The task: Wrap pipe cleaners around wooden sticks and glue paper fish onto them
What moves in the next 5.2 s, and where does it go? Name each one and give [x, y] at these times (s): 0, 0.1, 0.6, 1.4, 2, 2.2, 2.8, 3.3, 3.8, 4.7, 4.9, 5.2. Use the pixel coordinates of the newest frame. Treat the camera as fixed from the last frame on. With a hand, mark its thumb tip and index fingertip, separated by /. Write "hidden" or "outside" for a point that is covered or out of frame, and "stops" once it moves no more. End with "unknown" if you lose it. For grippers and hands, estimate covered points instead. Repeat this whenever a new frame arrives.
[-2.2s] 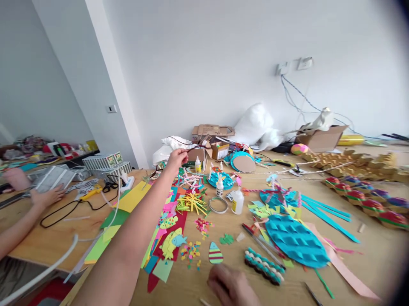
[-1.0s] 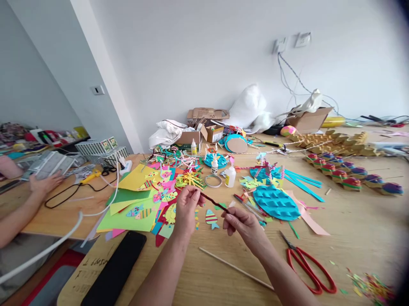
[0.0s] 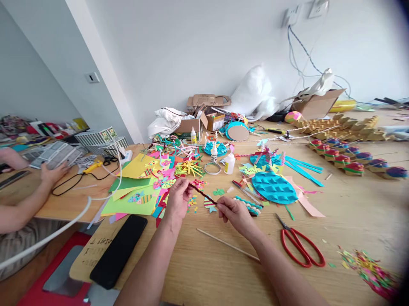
left hand: [190, 181]/[189, 184] [190, 182]/[189, 184] [187, 183]/[185, 186] [187, 183]/[186, 186] [211, 195]/[212, 192] [210, 190]/[211, 191] [205, 194]/[204, 198] [204, 194]/[204, 199] [205, 195]/[205, 200] [204, 195]/[204, 201] [203, 194]/[203, 200] [207, 196]/[206, 204]
right hand: [218, 205]/[219, 213] [218, 205]/[218, 211] [220, 205]/[218, 209] [220, 203]/[222, 208] [219, 201]/[220, 205] [214, 201]/[216, 202] [214, 209]/[214, 218] [216, 205]/[216, 211] [217, 203]/[218, 208] [219, 202]/[221, 210] [216, 204]/[217, 206] [215, 206]/[213, 205]

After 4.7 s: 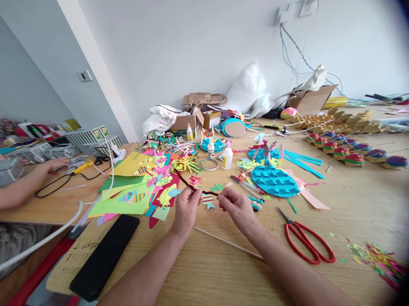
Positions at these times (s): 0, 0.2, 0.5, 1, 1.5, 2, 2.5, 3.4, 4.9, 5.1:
left hand: [200, 189]/[200, 195] [199, 188]/[199, 194] [204, 190]/[203, 198] [205, 191]/[204, 197] [206, 193]/[206, 198] [208, 194]/[209, 200] [209, 194]/[208, 202] [207, 193]/[207, 199] [204, 191]/[203, 198] [204, 191]/[204, 197]
right hand: [217, 196]/[220, 205] [213, 199]/[215, 201] [213, 201]/[211, 201] [213, 203]/[209, 204] [214, 199]/[216, 210] [214, 201]/[214, 208] [214, 200]/[211, 203] [214, 200]/[214, 204] [214, 202]/[213, 207] [214, 204]/[212, 209]

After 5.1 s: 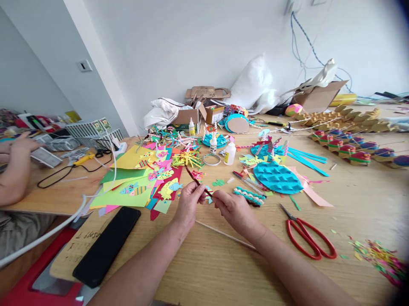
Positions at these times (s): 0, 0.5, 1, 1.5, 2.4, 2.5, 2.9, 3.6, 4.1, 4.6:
dark brown pipe cleaner: [204, 190] [204, 188] [203, 186] [202, 186] [206, 189] [207, 189] [206, 191] [210, 189] [211, 191] [213, 194]
left hand: [207, 185]/[206, 191] [202, 182]/[201, 188] [201, 182]/[201, 186] [200, 181]/[201, 183] [207, 185]/[207, 190] [206, 185]/[207, 190] [206, 184]/[206, 189] [208, 187]/[209, 187] [208, 186]/[208, 187] [210, 186]/[210, 191]

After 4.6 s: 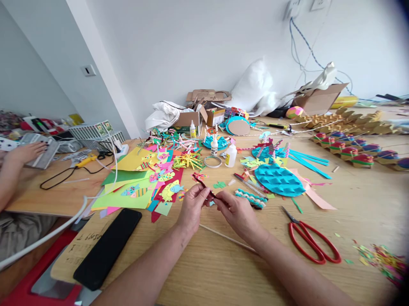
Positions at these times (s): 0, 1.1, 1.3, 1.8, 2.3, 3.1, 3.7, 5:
dark brown pipe cleaner: [214, 196] [215, 197] [216, 198] [216, 200] [216, 200] [229, 213] [229, 213] [228, 218]
left hand: [211, 188]/[212, 192] [211, 189]/[210, 195] [211, 189]/[211, 193] [210, 190]/[209, 191] [211, 189]/[209, 193] [215, 193]/[215, 196] [218, 196]/[214, 195] [212, 191]/[210, 195]
right hand: [216, 199]/[215, 204] [215, 199]/[215, 205] [215, 200]/[216, 206] [216, 202]/[217, 209] [215, 202]/[213, 205] [219, 202]/[222, 209] [220, 201]/[223, 207] [213, 200]/[216, 208]

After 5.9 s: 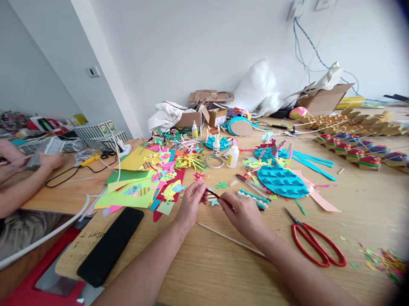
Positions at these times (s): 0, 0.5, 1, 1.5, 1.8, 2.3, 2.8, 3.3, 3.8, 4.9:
dark brown pipe cleaner: [217, 196] [216, 195] [230, 217] [230, 224] [203, 220] [201, 233] [207, 254] [218, 251] [216, 239] [224, 192]
wooden stick: [232, 239] [232, 239] [232, 239] [232, 239] [232, 239] [240, 214] [240, 218] [240, 218] [236, 228] [241, 243]
left hand: [208, 185]/[208, 192] [209, 187]/[206, 193] [211, 188]/[210, 189] [209, 190]/[206, 190] [188, 184]/[187, 181] [197, 197]/[195, 193] [207, 210]/[207, 204] [203, 204]/[205, 207] [200, 202]/[202, 208] [210, 221]/[216, 224]
right hand: [220, 200]/[221, 207] [222, 199]/[222, 206] [216, 200]/[220, 209] [216, 201]/[216, 209] [225, 231]/[226, 233] [244, 219]/[238, 221] [233, 214]/[224, 214] [229, 214]/[222, 218] [220, 219]/[215, 215] [210, 214]/[216, 222]

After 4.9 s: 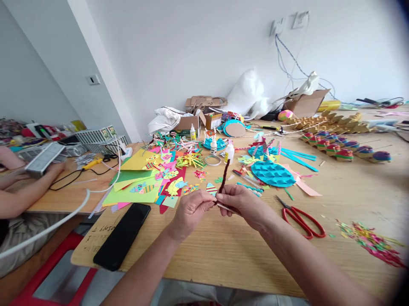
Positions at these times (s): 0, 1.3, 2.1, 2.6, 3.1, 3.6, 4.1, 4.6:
dark brown pipe cleaner: [224, 178] [229, 217] [229, 217] [213, 196] [222, 208] [214, 195] [221, 211] [226, 210]
wooden stick: [240, 214] [249, 184] [249, 184] [233, 184] [296, 229] [237, 185] [297, 234] [242, 193]
left hand: [214, 203]/[219, 205] [209, 192]/[212, 195] [211, 193]/[213, 190] [206, 190]/[207, 194] [216, 208]/[214, 211] [204, 190]/[205, 195] [211, 207]/[207, 211] [202, 192]/[203, 196]
right hand: [214, 196]/[219, 203] [215, 189]/[216, 198] [216, 190]/[215, 195] [213, 201]/[213, 204] [229, 207]/[235, 211] [215, 199]/[216, 207] [229, 210]/[234, 217] [218, 194]/[217, 201]

